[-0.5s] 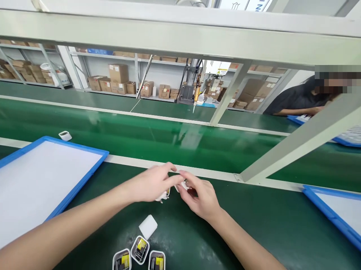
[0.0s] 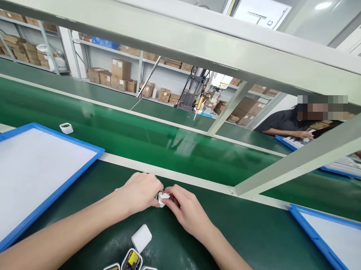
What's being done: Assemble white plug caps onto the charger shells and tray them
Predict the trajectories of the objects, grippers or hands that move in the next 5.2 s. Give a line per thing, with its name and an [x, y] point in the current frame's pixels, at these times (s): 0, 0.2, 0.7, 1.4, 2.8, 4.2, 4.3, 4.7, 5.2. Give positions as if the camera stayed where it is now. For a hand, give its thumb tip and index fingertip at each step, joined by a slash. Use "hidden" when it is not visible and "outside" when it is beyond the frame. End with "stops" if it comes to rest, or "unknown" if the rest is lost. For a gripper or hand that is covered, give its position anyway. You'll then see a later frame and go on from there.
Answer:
white plug cap: [165, 197] [164, 194] [163, 194] [240, 191] hidden hidden hidden hidden hidden
white plug cap: hidden hidden hidden [151, 168] [168, 186] [171, 193] [169, 196] [163, 195] [161, 194]
white charger shell: [160, 200] [162, 200] [163, 202] [231, 191] hidden hidden hidden hidden hidden
white charger shell: [145, 189] [145, 189] [145, 189] [145, 189] [146, 193] [161, 199] stops
left hand: [160, 204]/[156, 197] [160, 203]/[156, 197] [158, 204]/[154, 200] [167, 175]/[159, 176] [142, 206]/[151, 193] [162, 215]/[160, 199] [163, 212]/[159, 198] [163, 210]/[161, 198] [162, 209]/[161, 199]
right hand: [165, 195]/[165, 197] [165, 193]/[164, 197] [165, 195]/[164, 200] [241, 191]/[245, 194] [174, 186]/[172, 176] [172, 194]/[173, 195] [169, 195]/[170, 196] [164, 195]/[163, 197] [162, 196]/[162, 199]

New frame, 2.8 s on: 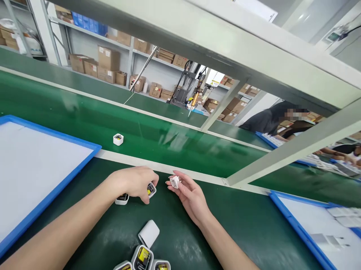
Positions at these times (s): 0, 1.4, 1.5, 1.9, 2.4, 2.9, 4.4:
white plug cap: [175, 181] [178, 189] [176, 193] [170, 192] [169, 192] [175, 193] hidden
white charger shell: [151, 190] [166, 194] [167, 194] [166, 195] [165, 195] [172, 197] hidden
white charger shell: [118, 139] [118, 139] [118, 139] [118, 139] [118, 139] [118, 139] [193, 164]
left hand: [148, 203]/[155, 189] [168, 210]/[163, 194] [168, 207]/[162, 193] [167, 205]/[165, 193] [166, 204]/[164, 194] [164, 212]/[163, 195] [157, 172]/[150, 164]
right hand: [179, 181]/[175, 171] [177, 188]/[177, 189] [175, 190]/[174, 191] [170, 191]/[168, 192] [167, 191]/[167, 194] [178, 190]/[179, 195] [188, 160]/[188, 158]

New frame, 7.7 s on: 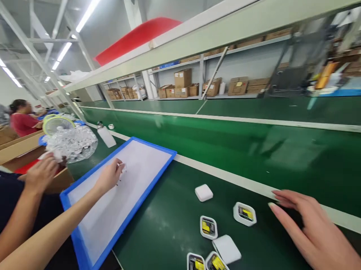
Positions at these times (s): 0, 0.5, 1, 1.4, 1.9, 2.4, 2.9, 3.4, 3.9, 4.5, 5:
white charger shell: [245, 214] [244, 218] [243, 222] [253, 224] [269, 232] [267, 232] [271, 229] hidden hidden hidden hidden
white charger shell: [204, 193] [204, 193] [204, 193] [204, 193] [204, 193] [204, 193] [204, 193] [204, 193] [204, 193] [207, 201] [259, 223]
white plug cap: [121, 167] [303, 248] [259, 215] [260, 218] [274, 223] [274, 226] [282, 225] hidden hidden hidden hidden
white plug cap: [118, 180] [260, 248] hidden hidden hidden hidden hidden [216, 173] [254, 198] [282, 217] [286, 218]
left hand: [125, 164]/[124, 166] [299, 236]/[292, 236] [244, 232]/[237, 217] [254, 230]/[241, 219] [271, 233]/[256, 223] [265, 236]/[254, 228] [277, 239]/[264, 225] [235, 157]/[228, 170] [273, 180]/[265, 195] [212, 212]/[213, 198] [276, 253]/[261, 217]

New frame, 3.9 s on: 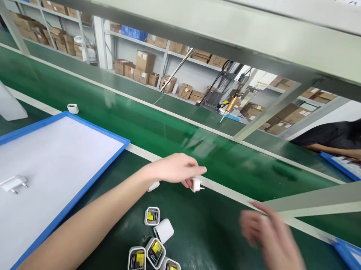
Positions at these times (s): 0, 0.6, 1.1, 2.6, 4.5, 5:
white charger shell: [153, 186] [157, 187] [191, 198] [191, 200] hidden hidden
white plug cap: [196, 184] [203, 191] [205, 192] [194, 198] hidden hidden
white charger shell: [73, 109] [73, 109] [73, 109] [73, 109] [73, 109] [176, 164]
left hand: [208, 170]/[200, 179] [158, 194]/[161, 182] [195, 214]/[190, 192] [192, 209]/[189, 201] [192, 186]/[191, 186] [182, 167]/[177, 160]
right hand: [250, 207]/[242, 198] [205, 189]/[198, 185] [205, 192]/[205, 191] [197, 200]/[195, 199] unknown

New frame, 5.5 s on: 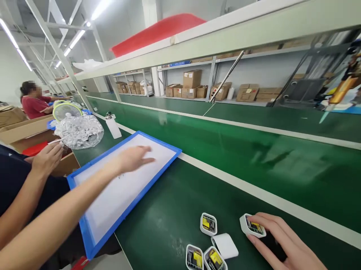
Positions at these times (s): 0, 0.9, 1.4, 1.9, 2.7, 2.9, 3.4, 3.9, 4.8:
white charger shell: [252, 226] [258, 237] [277, 241] [267, 231] [268, 231] [268, 232] [268, 231] outside hidden
white plug cap: [120, 175] [273, 224] [297, 230] [281, 243] [285, 247] [284, 247] [284, 242] outside hidden
left hand: [157, 160]/[152, 154] [281, 240]/[266, 208] [283, 256]/[279, 241] [275, 247]/[263, 229] [283, 251]/[265, 231] [281, 252]/[265, 230] [283, 255]/[264, 232] [282, 254]/[282, 235] [282, 233]/[276, 225]
right hand: [251, 236]/[245, 217] [302, 244]/[304, 245] [322, 231]/[311, 224] [282, 231]/[276, 226] [284, 234]/[281, 238] [282, 234]/[282, 241] [283, 234]/[284, 246] outside unknown

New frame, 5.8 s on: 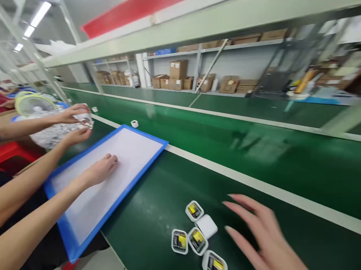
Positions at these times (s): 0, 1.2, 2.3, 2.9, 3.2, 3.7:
white plug cap: [116, 163] [232, 191] [269, 192] [234, 211] [236, 212] hidden
white charger shell: [206, 226] [231, 212] [229, 212] [229, 209] stops
left hand: [120, 164]/[119, 165] [242, 181]/[233, 186] [236, 228]/[240, 212] [230, 229]/[237, 215] [230, 227]/[234, 216] [229, 229]/[231, 212]
right hand: [225, 228]/[216, 205] [244, 221]/[240, 213] [273, 193]/[264, 182] [242, 211]/[229, 205] [239, 210]/[229, 203] [239, 208]/[226, 214]

